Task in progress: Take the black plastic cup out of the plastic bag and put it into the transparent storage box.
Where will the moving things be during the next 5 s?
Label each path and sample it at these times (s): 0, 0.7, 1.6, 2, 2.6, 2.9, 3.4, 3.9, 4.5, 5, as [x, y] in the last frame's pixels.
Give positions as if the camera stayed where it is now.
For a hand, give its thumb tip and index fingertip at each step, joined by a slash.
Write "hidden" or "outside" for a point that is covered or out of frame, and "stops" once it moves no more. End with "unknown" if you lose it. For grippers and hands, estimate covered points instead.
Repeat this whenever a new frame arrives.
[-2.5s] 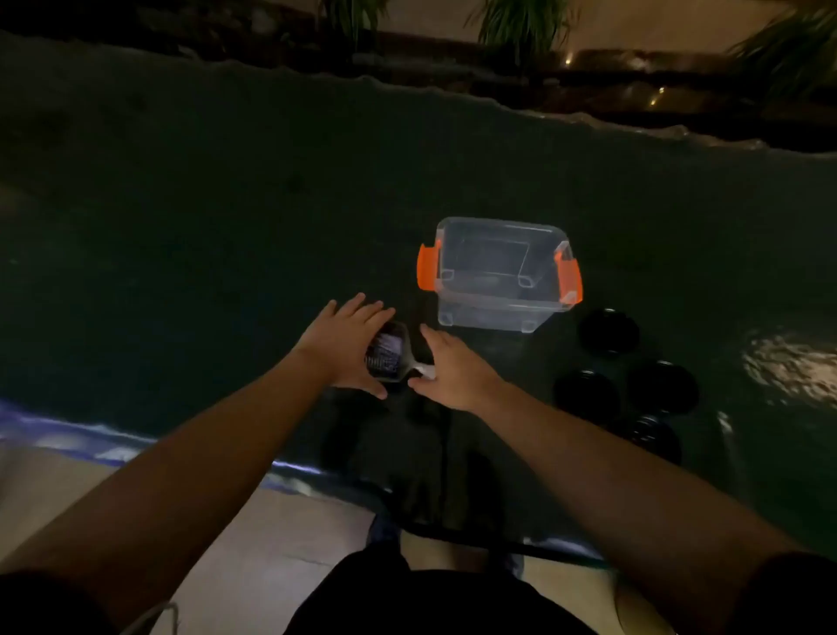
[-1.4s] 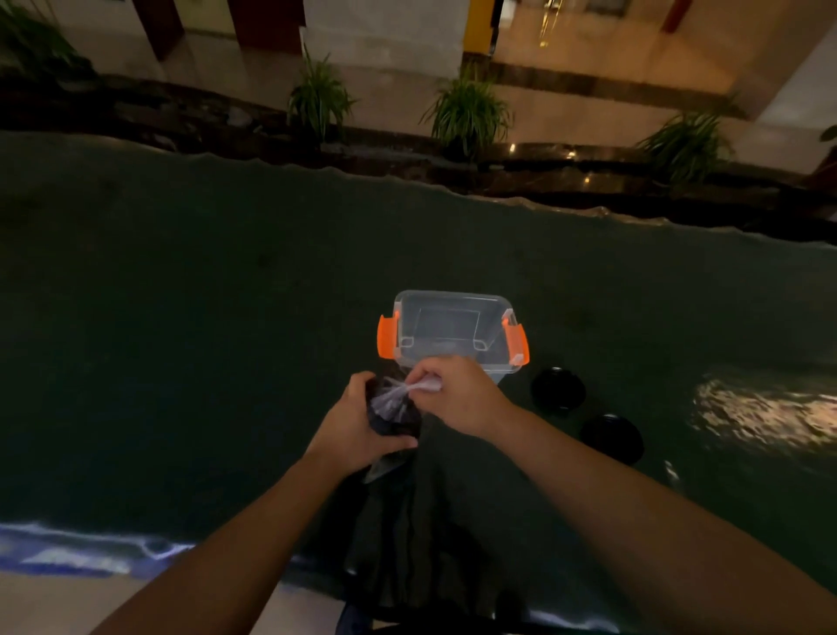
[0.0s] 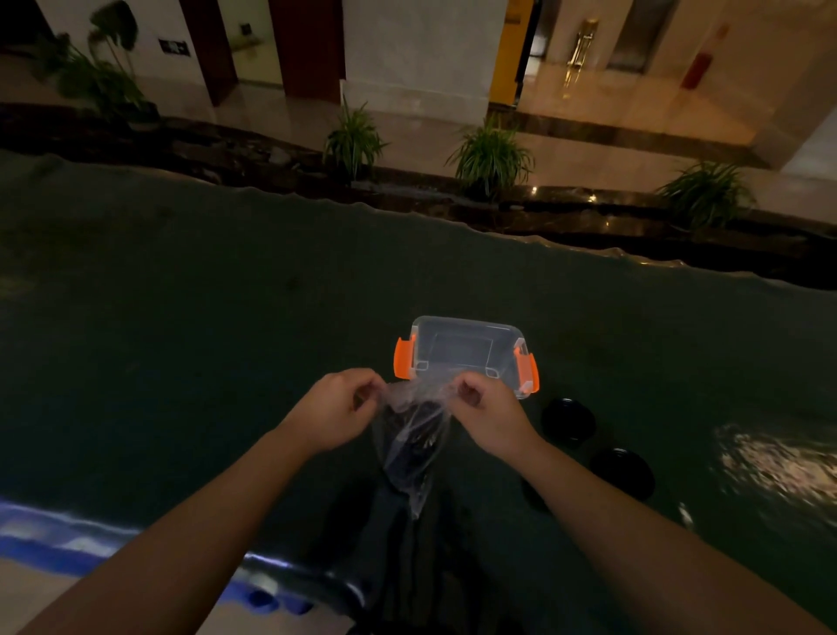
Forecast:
clear plastic bag: [413, 439] [414, 449] [419, 439] [422, 446] [419, 446] [426, 443] [430, 470] [431, 502] [413, 481] [417, 482]
stack of black plastic cups: [416, 429] [415, 439] [420, 434] [437, 433] [422, 444] [433, 444] [414, 448] [417, 486] [404, 469] [417, 484]
stack of black plastic cups: [409, 458] [411, 463] hidden hidden hidden hidden [391, 446] [395, 474] [377, 448] [387, 454]
left hand: [379, 402]/[389, 397] [416, 387]/[416, 383] [405, 476]/[381, 373] [388, 403]/[382, 356] [423, 491]/[410, 406] [440, 483]/[422, 399] [376, 484]/[406, 406] [382, 496]/[407, 425] [388, 471]/[384, 411] [395, 486]/[392, 431]
right hand: [444, 397]/[444, 400] [442, 395]/[425, 403] [441, 460]/[439, 384] [453, 441]/[438, 387] [410, 485]/[400, 390] [424, 488]/[414, 376] [436, 456]/[420, 399] [442, 483]/[418, 446] [433, 488]/[399, 451] [432, 491]/[402, 454]

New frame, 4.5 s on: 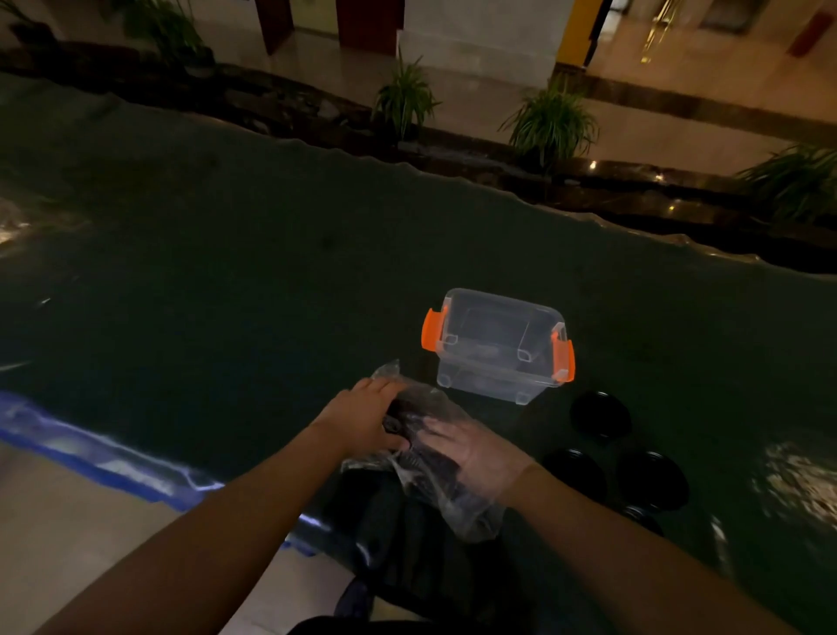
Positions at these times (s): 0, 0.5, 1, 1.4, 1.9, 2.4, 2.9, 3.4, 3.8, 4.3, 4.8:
clear plastic bag: [429, 456] [433, 457] [435, 449] [420, 430] [426, 428] [428, 428] [426, 443] [425, 434] [418, 425] [411, 430] [398, 420]
stack of black plastic cups: [421, 443] [433, 460] [448, 472] [466, 476] [509, 350] [475, 343] [466, 348] [467, 344] stops
stack of black plastic cups: [396, 419] [406, 427] [428, 418] [408, 402] [389, 404] [391, 392] [351, 374] [351, 374] [373, 378] [372, 387] [374, 398]
left hand: [405, 443]/[407, 382] [410, 459]/[413, 404] [419, 428]/[428, 401] [403, 407]/[407, 385] [401, 421]/[392, 379] [415, 409]/[406, 348] [449, 410]/[447, 355] [434, 404]/[430, 346] [382, 396]/[360, 339] [380, 407]/[349, 361] [372, 413]/[353, 370]
right hand: [449, 466]/[419, 424] [448, 469]/[421, 428] [444, 471]/[425, 434] [485, 479]/[444, 424] [536, 366]/[496, 311] [503, 348]/[456, 320] [483, 353]/[450, 329] [489, 350]/[455, 319] [490, 374]/[483, 361] [461, 443]/[438, 412] [393, 432]/[390, 379]

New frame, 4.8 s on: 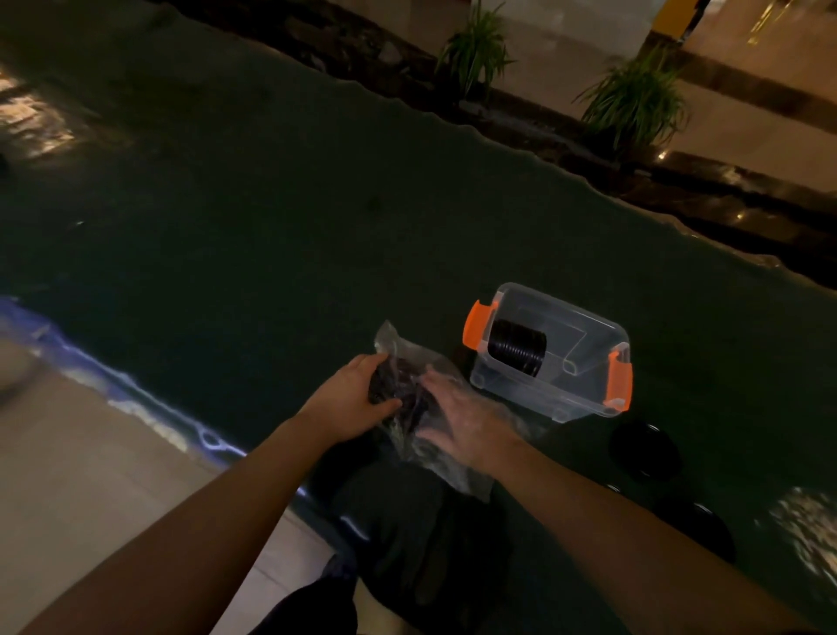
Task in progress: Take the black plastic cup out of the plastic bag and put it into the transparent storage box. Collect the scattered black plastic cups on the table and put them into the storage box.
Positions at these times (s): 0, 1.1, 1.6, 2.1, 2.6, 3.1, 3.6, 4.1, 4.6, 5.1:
clear plastic bag: [421, 412] [416, 419] [403, 391] [398, 409] [345, 373] stops
stack of black plastic cups: [403, 393] [410, 413] [439, 480] [527, 411] [590, 360] [565, 368] [546, 363] [553, 364] stops
left hand: [398, 407]/[383, 354] [388, 408]/[387, 336] [362, 384]/[374, 316] [405, 355]/[384, 298] [521, 376]/[515, 319] [505, 378]/[512, 316] [505, 375]/[507, 318] [510, 384]/[505, 313] [567, 409]/[582, 338] [620, 536]/[644, 460]
right hand: [417, 430]/[422, 372] [425, 427]/[402, 373] [452, 469]/[420, 432] [550, 431]/[527, 365] [620, 370]/[582, 323] [584, 371]/[548, 344] [562, 359]/[538, 332] [573, 364]/[548, 326] [631, 414]/[653, 347] [676, 582]/[724, 528]

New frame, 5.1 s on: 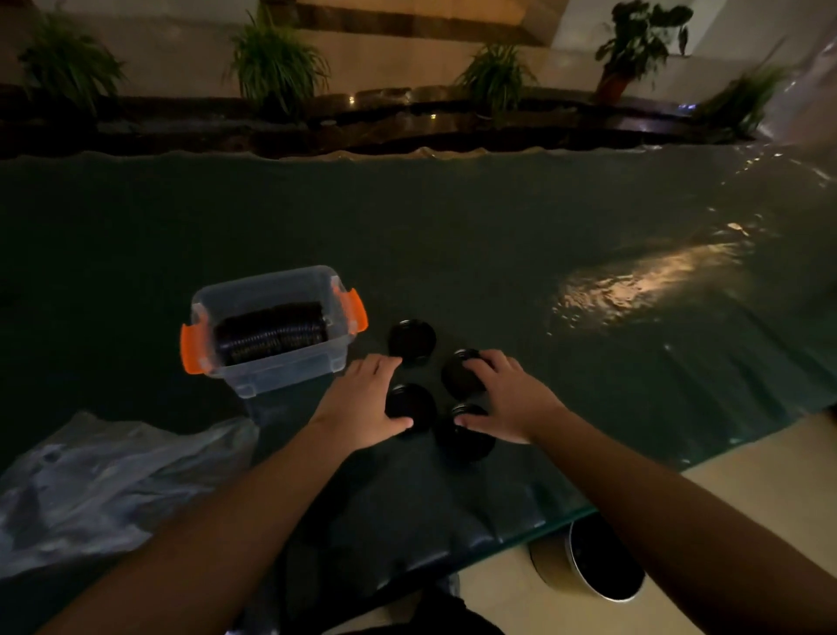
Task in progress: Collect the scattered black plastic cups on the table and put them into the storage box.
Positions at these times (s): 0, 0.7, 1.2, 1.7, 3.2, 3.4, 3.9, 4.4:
shallow black plastic cup: [411, 340] [411, 340] [411, 340] [426, 332] [405, 380] [406, 380] [413, 375] [410, 353]
shallow black plastic cup: [412, 407] [423, 409] [427, 367] [427, 329] [406, 377] [406, 378] [413, 374] [408, 351]
shallow black plastic cup: [463, 372] [463, 372] [463, 372] [465, 371] [407, 376] [407, 377] [413, 373] [408, 351]
shallow black plastic cup: [467, 433] [465, 434] [474, 378] [467, 370] [406, 376] [406, 376] [413, 373] [408, 351]
left hand: [412, 421]/[397, 355] [440, 433]/[411, 373] [442, 389]/[415, 338] [441, 352]/[419, 301] [400, 429]/[361, 366] [396, 420]/[356, 357] [356, 368]/[328, 326] [317, 326]/[306, 295]
right hand: [457, 419]/[466, 359] [475, 467]/[462, 408] [472, 406]/[482, 354] [462, 393]/[480, 341] [410, 406]/[407, 351] [410, 408]/[409, 364] [413, 400]/[413, 384] [406, 376]/[405, 366]

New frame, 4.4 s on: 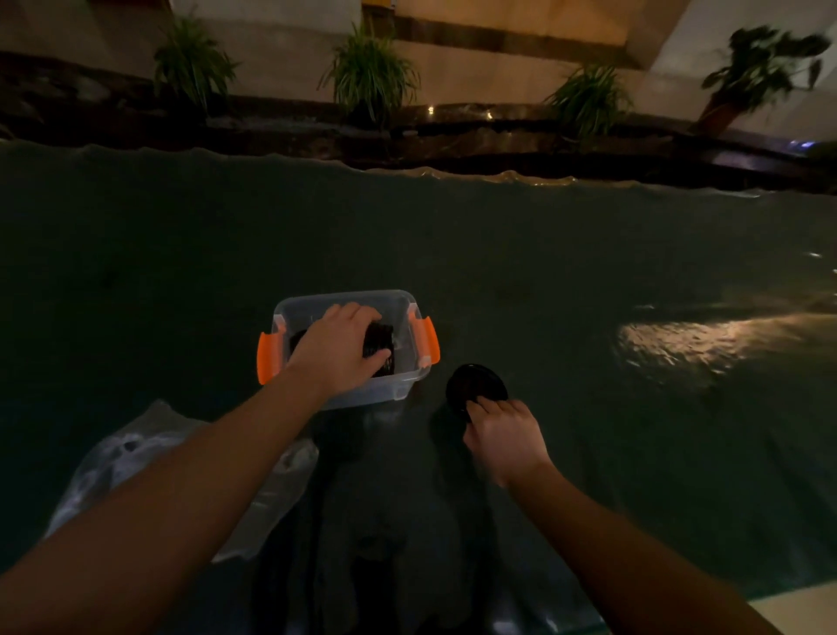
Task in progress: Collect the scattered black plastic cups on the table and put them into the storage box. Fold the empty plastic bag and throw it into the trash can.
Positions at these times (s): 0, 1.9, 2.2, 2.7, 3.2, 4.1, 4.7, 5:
clear plastic bag: [150, 458] [150, 458] [150, 458] [150, 458] [204, 463] [248, 474] [254, 486] [263, 490]
shallow black plastic cup: [476, 391] [386, 345] [387, 344] hidden hidden hidden hidden hidden
shallow black plastic cup: [476, 391] [385, 345] [386, 343] hidden hidden hidden hidden hidden
shallow black plastic cup: [476, 391] [391, 347] [392, 345] hidden hidden hidden hidden hidden
shallow black plastic cup: [476, 391] [385, 345] [386, 343] hidden hidden hidden hidden hidden
left hand: [387, 353]/[381, 318] [386, 375]/[387, 324] [359, 354]/[358, 306] [246, 359]/[231, 291] [205, 529]/[195, 514] [156, 506]/[176, 407] [165, 538]/[185, 426] [194, 476]/[195, 424]
right hand: [471, 420]/[470, 407] [390, 351]/[391, 345] [396, 354]/[396, 352] [292, 367]/[335, 292] [206, 496]/[251, 373] [127, 463]/[172, 406] [206, 486]/[259, 434] [258, 481]/[311, 440]

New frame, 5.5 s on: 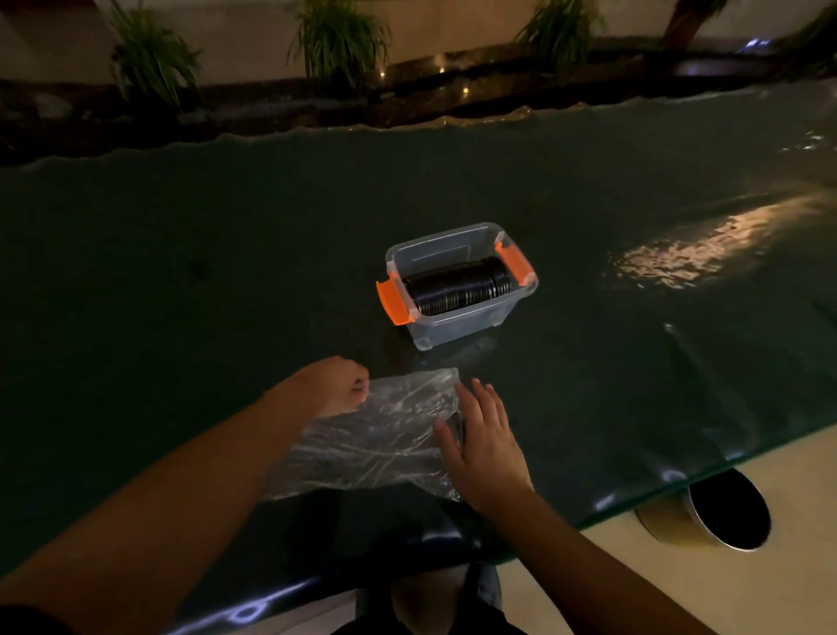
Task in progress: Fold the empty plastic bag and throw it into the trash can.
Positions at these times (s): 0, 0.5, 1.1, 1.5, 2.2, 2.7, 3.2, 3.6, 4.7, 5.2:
clear plastic bag: [373, 436] [311, 354] [155, 245] [237, 59] outside outside outside outside outside outside
left hand: [361, 391]/[360, 395] [268, 284]/[282, 296] outside [11, 36]/outside outside outside unknown
right hand: [438, 419]/[460, 384] [410, 346]/[472, 312] [338, 194]/[311, 122] outside unknown

